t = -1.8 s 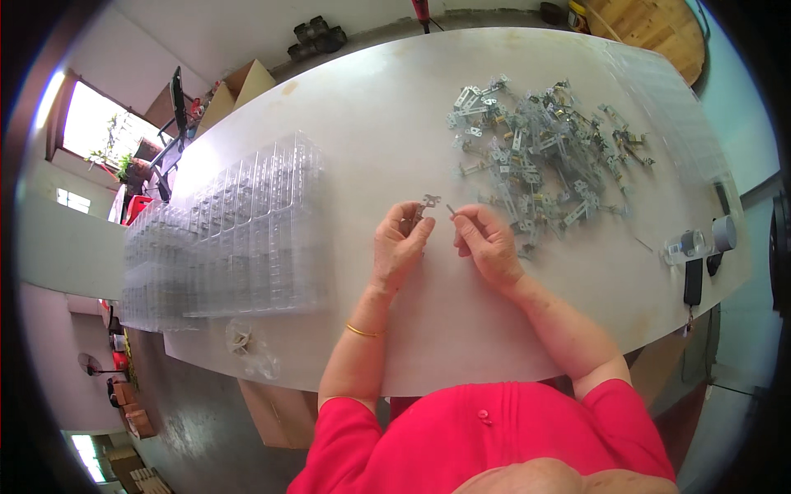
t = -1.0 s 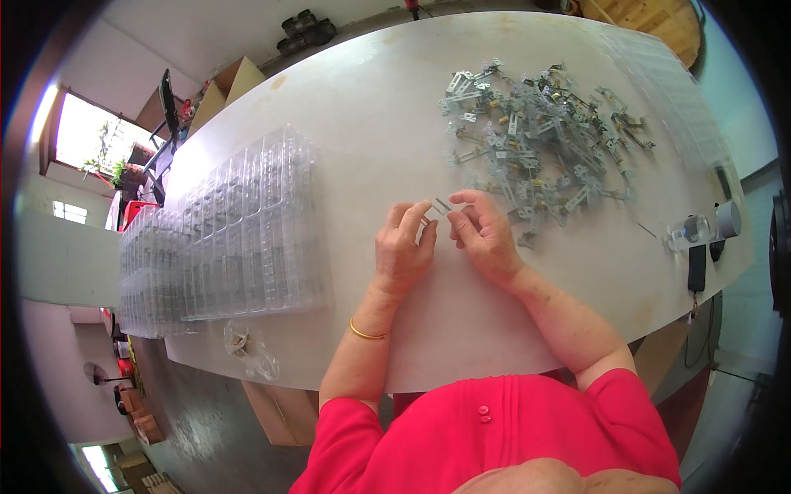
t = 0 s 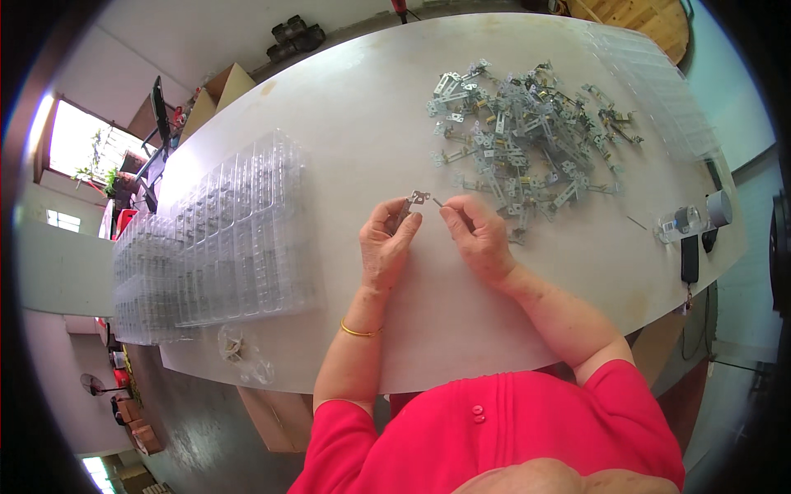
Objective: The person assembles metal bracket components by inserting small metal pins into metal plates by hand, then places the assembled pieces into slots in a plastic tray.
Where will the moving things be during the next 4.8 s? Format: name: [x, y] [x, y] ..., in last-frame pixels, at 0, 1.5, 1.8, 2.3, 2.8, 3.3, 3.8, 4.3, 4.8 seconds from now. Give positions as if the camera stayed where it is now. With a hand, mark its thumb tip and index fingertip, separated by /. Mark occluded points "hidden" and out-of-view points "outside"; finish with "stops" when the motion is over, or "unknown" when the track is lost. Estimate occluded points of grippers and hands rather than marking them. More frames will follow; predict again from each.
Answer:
thin metal pin: [439, 204] [433, 205] [443, 206] [442, 225] [439, 222] [435, 220] stops
slotted metal hinge bracket: [409, 206] [424, 221] [431, 226] [416, 225] [420, 209] [412, 209] [418, 218] [415, 216] [420, 223]
left hand: [417, 214]/[410, 200] [426, 228]/[425, 208] [430, 235]/[435, 216] [425, 231]/[421, 209] [379, 210]/[394, 190] [395, 208]/[410, 196] [408, 212]/[419, 227] [409, 214]/[415, 227] [427, 225]/[417, 230]
right hand: [446, 212]/[449, 211] [451, 210]/[440, 211] [446, 210]/[442, 211] [436, 227]/[437, 224] [448, 202]/[444, 199] [447, 210]/[442, 209] [437, 226]/[438, 220] stops

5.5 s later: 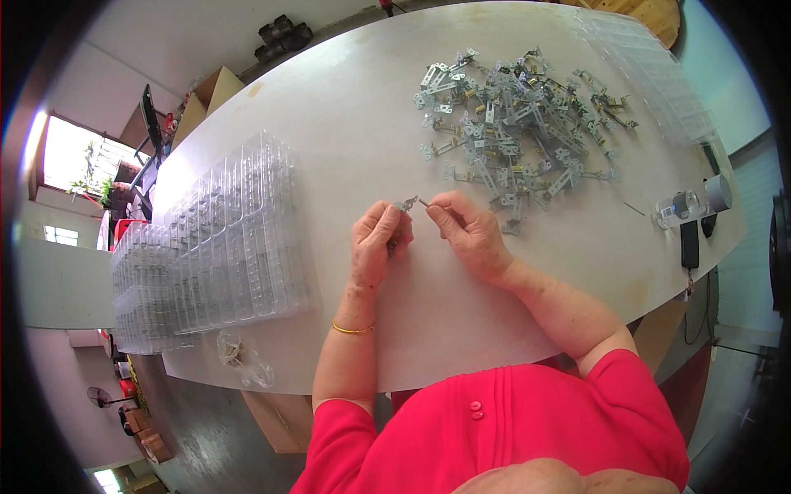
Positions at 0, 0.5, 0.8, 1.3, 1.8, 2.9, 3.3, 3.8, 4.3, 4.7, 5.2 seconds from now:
thin metal pin: [424, 204] [420, 204] [425, 211] [427, 205] hidden [420, 211] [424, 204] [425, 203] [437, 197] stops
slotted metal hinge bracket: [404, 209] [418, 218] [423, 222] [416, 216] [428, 214] [421, 199] [400, 195] [387, 200] [386, 192] [303, 188] [222, 262]
left hand: [388, 205]/[401, 221] [413, 217]/[413, 229] [424, 226]/[416, 230] [423, 223]/[413, 219] [412, 225]/[423, 225] [418, 216]/[412, 202] [396, 209]/[390, 204] [389, 206]/[378, 204] [385, 200]/[379, 200] [303, 210]/[294, 207] [225, 270]/[225, 276]
right hand: [432, 213]/[433, 210] [438, 210]/[432, 210] [439, 211]/[429, 211] [433, 212]/[428, 209] [445, 201]/[440, 195] [433, 218]/[434, 213] [437, 214]/[438, 209] [436, 214]/[438, 209] [446, 205]/[444, 204] stops

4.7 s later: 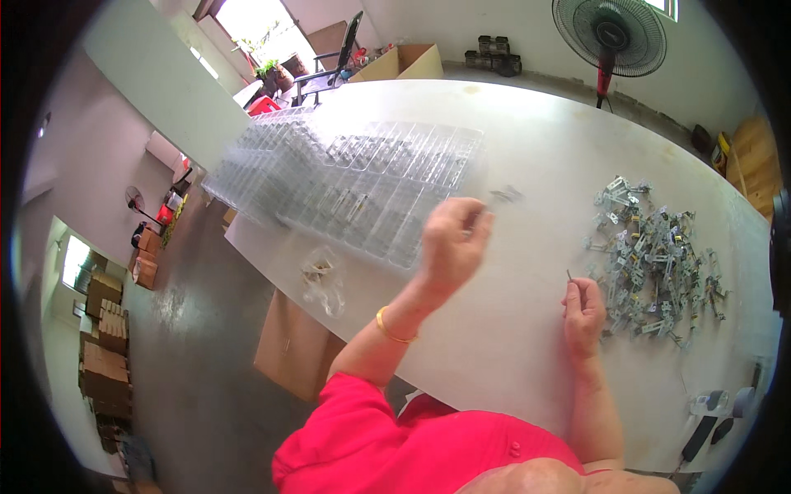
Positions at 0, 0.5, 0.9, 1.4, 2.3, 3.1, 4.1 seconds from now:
thin metal pin: [570, 275] [567, 276] [567, 276] [563, 277] [514, 292] [521, 291] hidden
slotted metal hinge bracket: [497, 200] [373, 198] [377, 199] hidden hidden hidden hidden
slotted metal hinge bracket: hidden hidden hidden hidden hidden [631, 300] [541, 284]
left hand: [486, 215]/[480, 208] [371, 206]/[366, 210] [374, 204]/[368, 207] [372, 205]/[367, 207] [607, 309]/[607, 306] [630, 304]/[640, 295] [514, 291]/[520, 283]
right hand: [570, 285]/[569, 285] [569, 287]/[569, 287] [568, 287]/[568, 287] [570, 286]/[569, 286] [517, 305]/[519, 300] [523, 307]/[529, 303] [572, 281]/[575, 280]

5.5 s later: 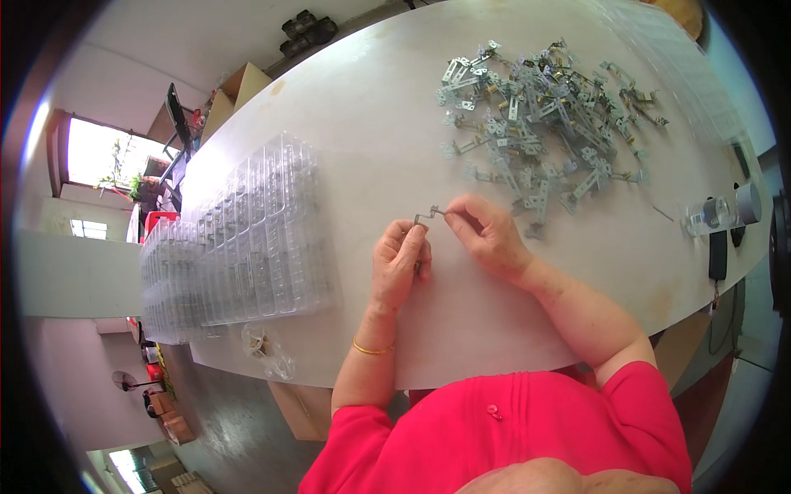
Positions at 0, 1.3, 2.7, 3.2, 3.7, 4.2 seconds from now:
thin metal pin: [441, 212] [438, 215] [439, 234] [437, 234] [458, 198] [435, 222]
slotted metal hinge bracket: [419, 227] [409, 235] [440, 253] [420, 243] [425, 217] [402, 228]
left hand: [418, 227]/[426, 232] [405, 228]/[417, 233] [437, 254]/[438, 259] [417, 235]/[426, 248] [398, 231]/[412, 203] [391, 229]/[416, 230]
right hand: [453, 219]/[454, 216] [450, 224]/[451, 221] [448, 225]/[443, 230] [445, 238]/[445, 236] [461, 202]/[453, 206] [442, 229]/[438, 229]

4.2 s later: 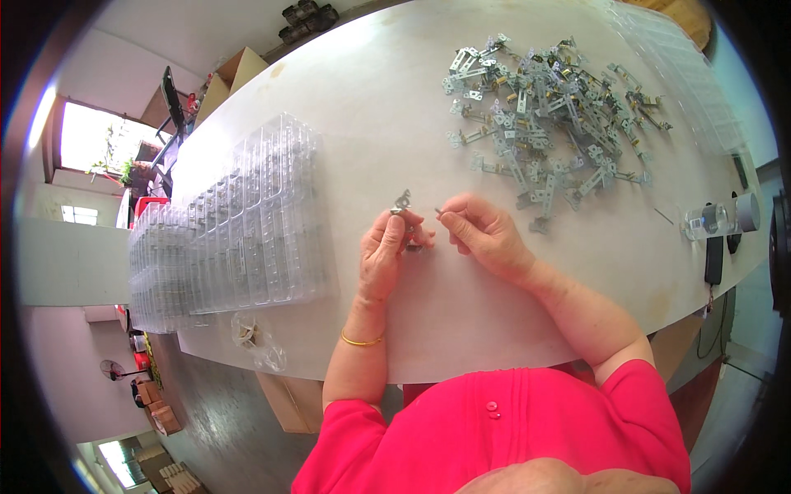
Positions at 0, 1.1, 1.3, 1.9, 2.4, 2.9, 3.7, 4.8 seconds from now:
thin metal pin: [439, 211] [434, 219] [435, 219] [437, 218] [446, 216] [436, 212] [438, 222] [453, 196]
slotted metal hinge bracket: [404, 216] [415, 219] [414, 219] [422, 221] [440, 232] [417, 219] [436, 234] [442, 216]
left hand: [393, 217]/[418, 219] [409, 221]/[415, 227] [410, 223]/[414, 228] [421, 225]/[415, 236] [441, 239]/[434, 243] [403, 218]/[422, 239] [443, 240]/[435, 247] [429, 237]/[435, 210]
right hand: [445, 218]/[441, 219] [444, 226]/[444, 224] [444, 226]/[444, 224] [447, 222]/[443, 214] [453, 217]/[451, 211] [445, 220]/[442, 217] [449, 224]/[440, 223] [463, 196]/[458, 192]

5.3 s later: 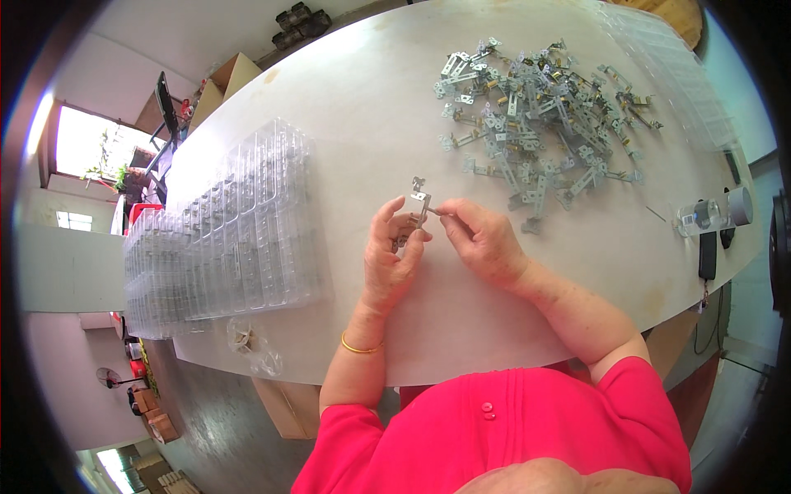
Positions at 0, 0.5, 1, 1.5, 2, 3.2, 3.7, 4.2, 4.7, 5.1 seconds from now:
thin metal pin: [434, 211] [432, 216] [457, 189] [456, 185] [459, 177] [447, 194] [445, 198] [576, 146] [653, 120] [651, 125]
slotted metal hinge bracket: [418, 212] [418, 208] [443, 210] [446, 214] [421, 201] [239, 175] hidden hidden hidden hidden
left hand: [417, 234]/[401, 198] [417, 233]/[398, 199] [429, 233]/[431, 221] [441, 232]/[432, 225] [418, 222]/[410, 214] [239, 182]/[236, 190] [250, 172]/[244, 178] [468, 195]/[465, 191] [613, 301]/[625, 299] [647, 323]/[668, 325]
right hand: [449, 221]/[444, 212] [445, 225]/[443, 219] [464, 197]/[457, 192] [463, 192]/[458, 192] [465, 185]/[459, 184] [455, 199]/[450, 196] [453, 204]/[448, 203] [517, 143]/[511, 143] [653, 119]/[652, 124] [654, 130]/[655, 133]

